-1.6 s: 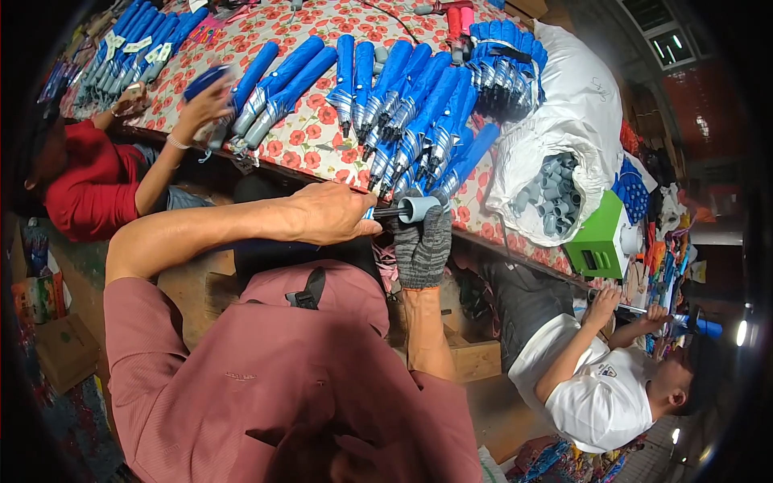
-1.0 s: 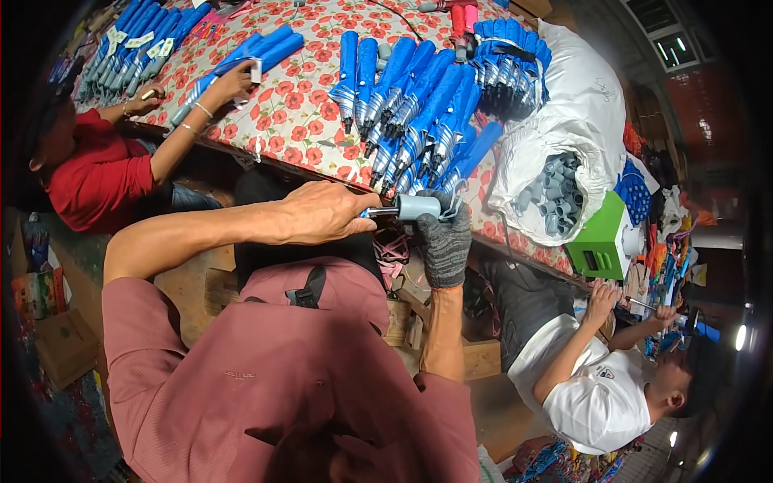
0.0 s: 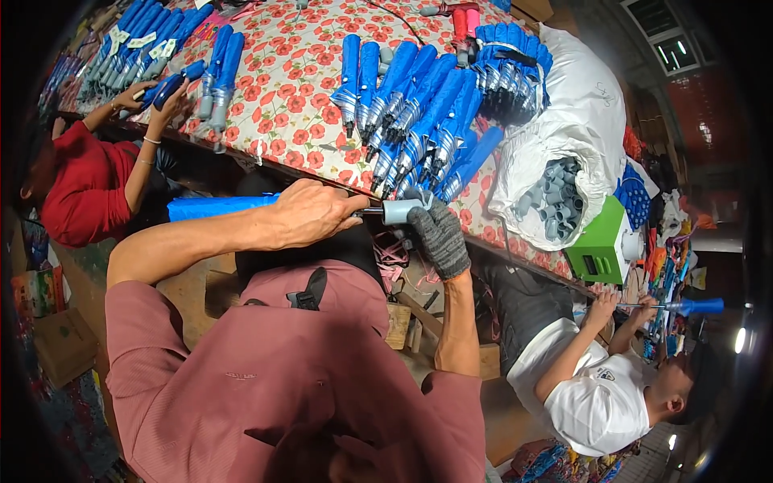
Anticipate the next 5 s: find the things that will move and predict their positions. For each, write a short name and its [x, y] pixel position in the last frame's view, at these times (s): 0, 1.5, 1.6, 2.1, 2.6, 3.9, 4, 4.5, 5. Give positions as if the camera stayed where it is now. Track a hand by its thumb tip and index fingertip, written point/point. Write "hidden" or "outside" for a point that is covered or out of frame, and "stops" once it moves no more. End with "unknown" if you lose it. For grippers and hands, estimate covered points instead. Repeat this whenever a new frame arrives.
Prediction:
blue folded umbrella: [260, 208] [252, 215] [250, 215] [244, 202] [221, 224] [215, 221] [212, 238] [226, 211] [224, 207]
grey plastic umbrella handle: [402, 211] [383, 211] [379, 215] [371, 212] [338, 220] [335, 252] [331, 255] [347, 233] [338, 236]
left hand: [351, 219]/[350, 206] [340, 220]/[338, 209] [338, 220]/[333, 209] [332, 217]/[326, 208] [328, 253]/[317, 242] [310, 253]/[297, 246] [309, 262]/[298, 261] [320, 237]/[303, 228] [314, 240]/[298, 230]
right hand: [412, 214]/[409, 195] [398, 215]/[390, 208] [393, 215]/[389, 206] [384, 220]/[385, 206] [352, 243]/[367, 205] [334, 255]/[335, 238] [335, 257]/[339, 237] [337, 241]/[342, 215] [331, 248]/[336, 225]

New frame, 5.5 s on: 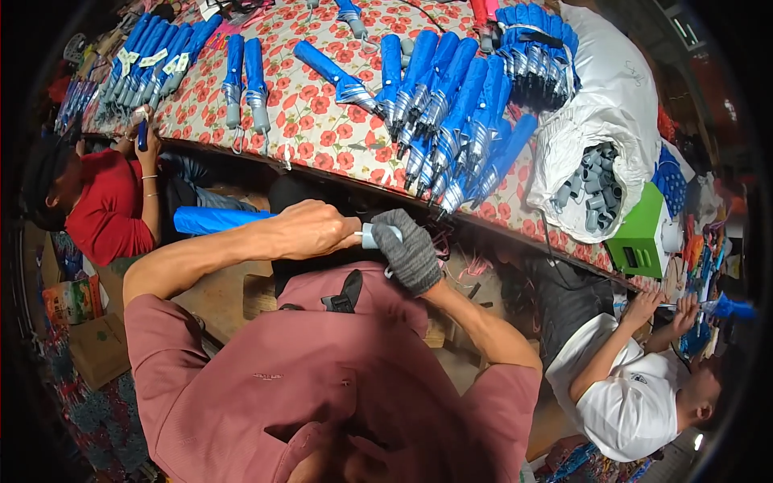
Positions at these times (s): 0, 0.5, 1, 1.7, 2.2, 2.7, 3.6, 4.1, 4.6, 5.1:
blue folded umbrella: [260, 222] [277, 229] [280, 89] [272, 89] stops
grey plastic umbrella handle: [374, 235] [379, 222] [310, 151] [285, 140] [268, 132] stops
blue folded umbrella: [335, 75] [335, 75] [335, 75] [335, 68] [332, 58] [267, 113] [217, 215] [201, 226] [220, 228] [224, 230]
grey plastic umbrella handle: hidden hidden hidden hidden [404, 28] [380, 138] [403, 246] [391, 247] [406, 240] [404, 233]
left hand: [351, 241]/[339, 231] [330, 238]/[323, 226] [309, 128]/[316, 123] [362, 109]/[365, 105] [350, 126]/[357, 120] [346, 124]/[342, 123] [313, 236]/[321, 208] [324, 226]/[333, 205] [332, 232]/[338, 219] [336, 230]/[353, 215]
right hand: [374, 242]/[375, 222] [376, 218]/[380, 203] [368, 251]/[377, 230] [397, 52]/[399, 52] [399, 31]/[403, 24] [365, 148]/[367, 121] [382, 262]/[401, 218] [377, 267]/[384, 228] [389, 259]/[397, 222] [398, 242]/[402, 211]

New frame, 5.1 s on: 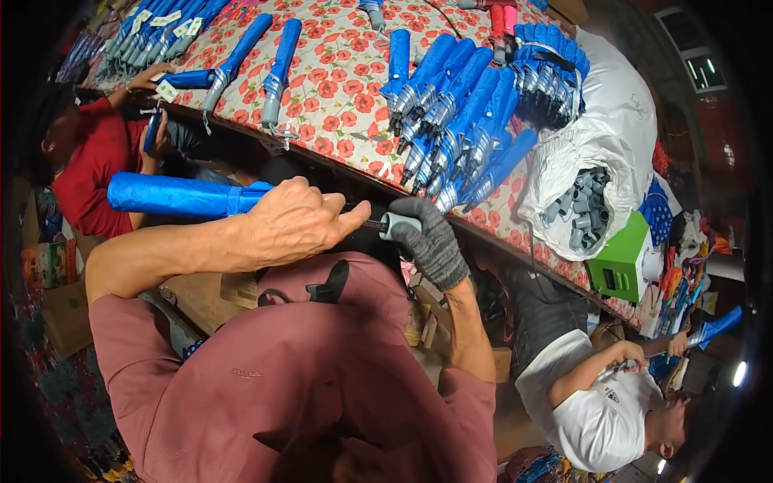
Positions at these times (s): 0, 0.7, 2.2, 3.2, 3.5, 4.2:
blue folded umbrella: [223, 200] [230, 190] [227, 206] [236, 212] [238, 214] [246, 241]
grey plastic umbrella handle: [400, 227] [394, 209] [364, 216] [365, 254] [369, 248] [363, 266]
left hand: [335, 216]/[355, 202] [330, 203]/[338, 190] [323, 228]/[324, 215] [331, 253]/[320, 246] [336, 263]/[324, 258] [337, 262]/[315, 261]
right hand: [393, 235]/[400, 205] [407, 208]/[394, 198] [346, 266]/[366, 206] [362, 250]/[371, 226] [358, 252]/[363, 232] [361, 266]/[367, 249]

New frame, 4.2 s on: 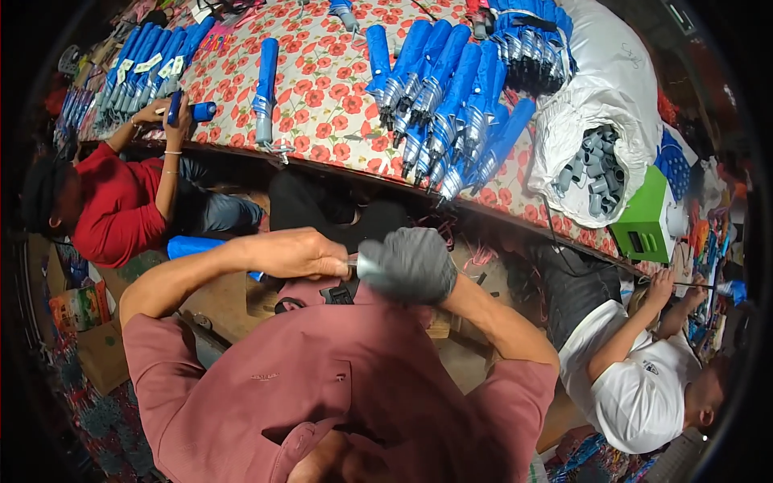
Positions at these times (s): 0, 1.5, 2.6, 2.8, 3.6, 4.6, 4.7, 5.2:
blue folded umbrella: [248, 256] [235, 211] [240, 110] stops
grey plastic umbrella handle: [368, 264] [364, 233] [211, 156] stops
blue folded umbrella: [379, 63] [379, 63] [379, 63] [378, 60] [339, 81] [235, 214] [234, 226] [215, 216]
left hand: [342, 264]/[322, 267] [339, 237]/[319, 228] [340, 118]/[348, 111] [376, 99]/[382, 93] [362, 114]/[368, 111] [298, 217]/[319, 202] [295, 225]/[323, 203] [297, 231]/[329, 215]
right hand: [366, 265]/[370, 247] [361, 244]/[360, 225] [362, 196]/[372, 179] [374, 104]/[376, 96] [425, 42]/[434, 36] [372, 253]/[374, 222] [372, 254]/[384, 205] [366, 282]/[384, 226]

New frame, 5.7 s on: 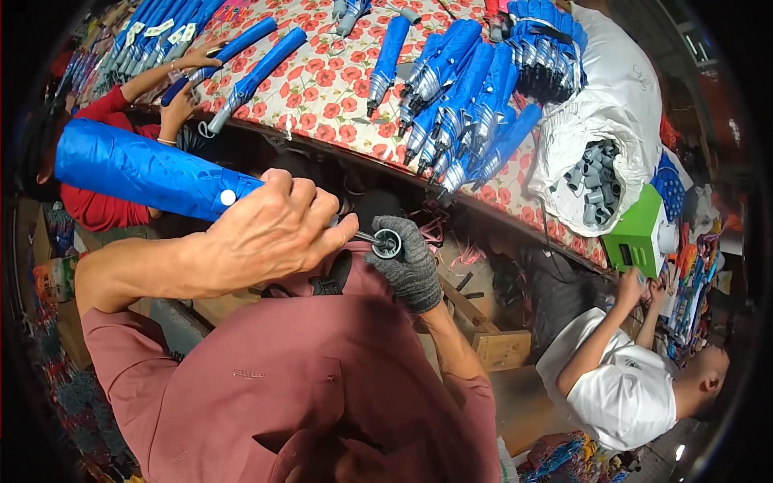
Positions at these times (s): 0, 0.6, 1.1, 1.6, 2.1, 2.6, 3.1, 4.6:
blue folded umbrella: [205, 190] [211, 203] [221, 198] [232, 209] [239, 203] [248, 187] [254, 208] [244, 246]
grey plastic umbrella handle: [386, 244] [387, 243] [409, 231] [406, 216] [411, 202] [411, 195] [401, 195] [352, 229]
left hand: [324, 223]/[333, 208] [342, 226]/[343, 210] [337, 214]/[346, 205] [322, 217]/[350, 201] [326, 206]/[357, 188] [334, 193]/[361, 175] [342, 205]/[350, 189] [327, 265]/[319, 267]
right hand: [367, 263]/[379, 221] [375, 258]/[385, 224] [405, 246]/[411, 212] [409, 236]/[412, 201] [411, 218]/[415, 189] [427, 195]/[421, 181] [416, 206]/[413, 193] [354, 268]/[354, 219]

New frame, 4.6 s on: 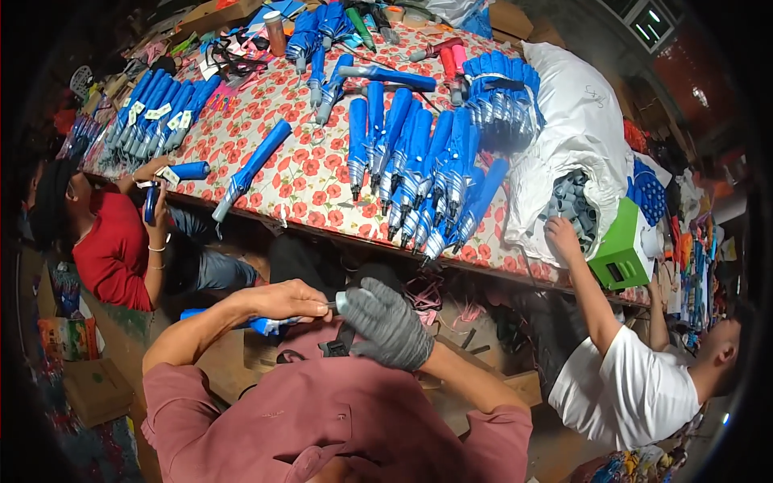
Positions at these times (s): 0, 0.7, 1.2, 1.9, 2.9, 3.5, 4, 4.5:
blue folded umbrella: [256, 321] [260, 305] [248, 311] [252, 308] [269, 294] [258, 174] [255, 165] [255, 165]
grey plastic umbrella handle: [347, 303] [360, 320] [346, 304] [352, 297] [350, 297] hidden hidden [240, 214]
blue folded umbrella: [358, 145] [358, 145] [358, 145] [358, 145] [358, 145] [358, 145] [357, 136] [345, 132]
grey plastic umbrella handle: [377, 98] [377, 98] hidden hidden hidden hidden hidden [378, 62]
left hand: [328, 335]/[322, 338] [327, 317]/[327, 313] [323, 310]/[319, 311] [335, 306]/[322, 302] [312, 300]/[309, 293] [276, 212]/[281, 207] [359, 179]/[365, 176] [357, 178]/[365, 175]
right hand: [352, 336]/[348, 295] [357, 319]/[357, 293] [361, 310]/[354, 291] [353, 298]/[351, 277] [343, 296]/[352, 290] [362, 191]/[366, 179] [372, 79]/[376, 78] [373, 72]/[378, 69]

